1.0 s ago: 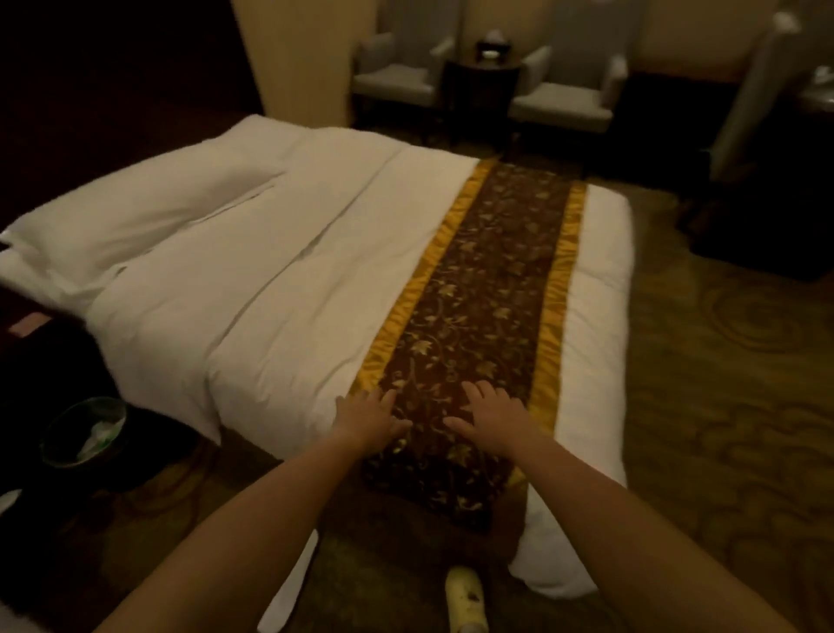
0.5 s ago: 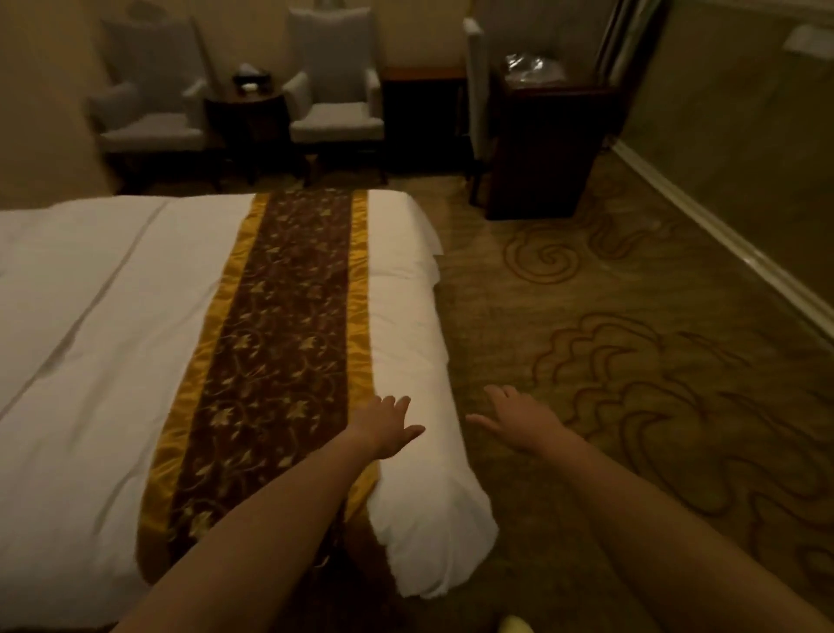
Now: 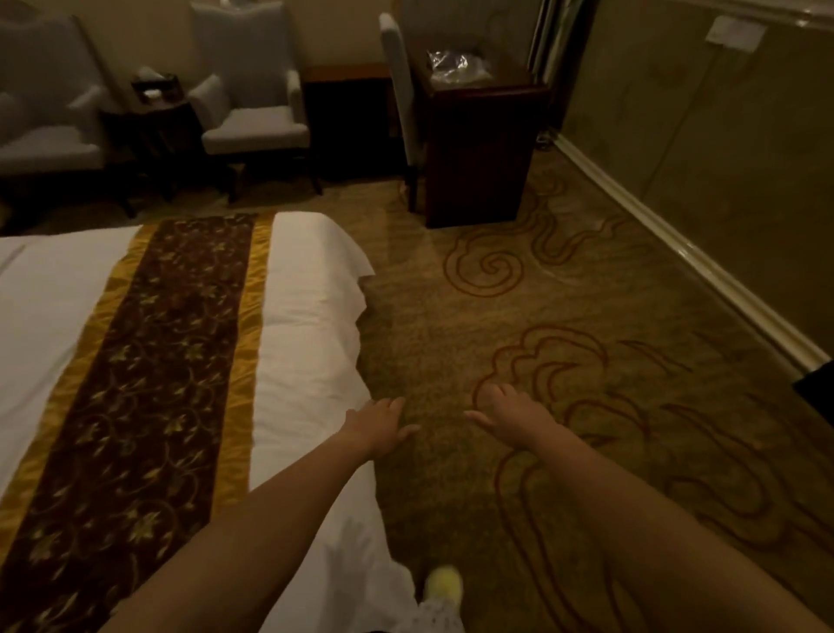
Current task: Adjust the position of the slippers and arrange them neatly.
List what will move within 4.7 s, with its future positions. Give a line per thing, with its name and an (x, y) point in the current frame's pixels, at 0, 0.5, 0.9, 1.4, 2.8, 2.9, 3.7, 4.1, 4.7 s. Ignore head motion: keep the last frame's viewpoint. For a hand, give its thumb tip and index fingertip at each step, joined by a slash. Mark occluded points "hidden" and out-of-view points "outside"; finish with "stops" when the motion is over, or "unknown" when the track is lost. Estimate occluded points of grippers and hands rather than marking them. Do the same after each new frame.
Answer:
left hand: (418, 423)/(401, 397) (440, 285)/(427, 283) (430, 233)/(419, 237) (402, 192)/(391, 197) (298, 139)/(291, 156) (286, 147)/(280, 164) (188, 153)/(193, 172) (179, 163)/(188, 178) (192, 246)/(195, 258)
right hand: (463, 414)/(487, 399) (471, 286)/(480, 271) (461, 236)/(465, 227) (425, 191)/(422, 187) (301, 130)/(296, 137) (285, 133)/(280, 140) (179, 148)/(168, 158) (160, 161)/(152, 173) (190, 251)/(177, 263)

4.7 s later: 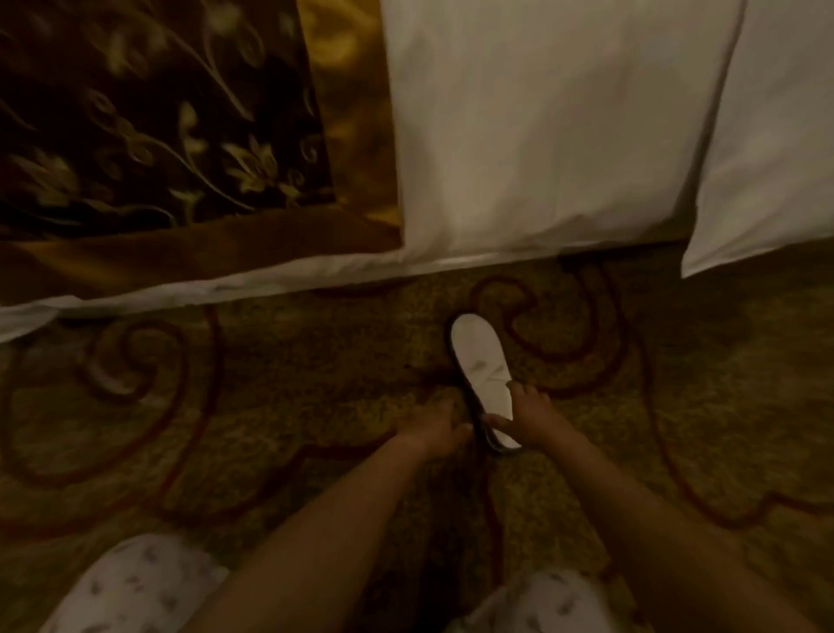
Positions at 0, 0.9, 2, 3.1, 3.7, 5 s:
white hotel slipper: (485, 376) (484, 376) (399, 417) (386, 404) (395, 410) (395, 410)
white hotel slipper: hidden hidden (493, 373) (499, 368) (433, 384) (454, 385)
left hand: (472, 423)/(455, 393) (457, 389)/(455, 378) (389, 365)/(399, 365) (372, 388)/(360, 359) (431, 360)/(441, 338) (437, 394)/(419, 365)
right hand: (480, 413)/(508, 378) (470, 398)/(508, 370) (430, 382)/(413, 373) (448, 378)/(486, 352) (452, 412)/(445, 354) (450, 380)/(473, 365)

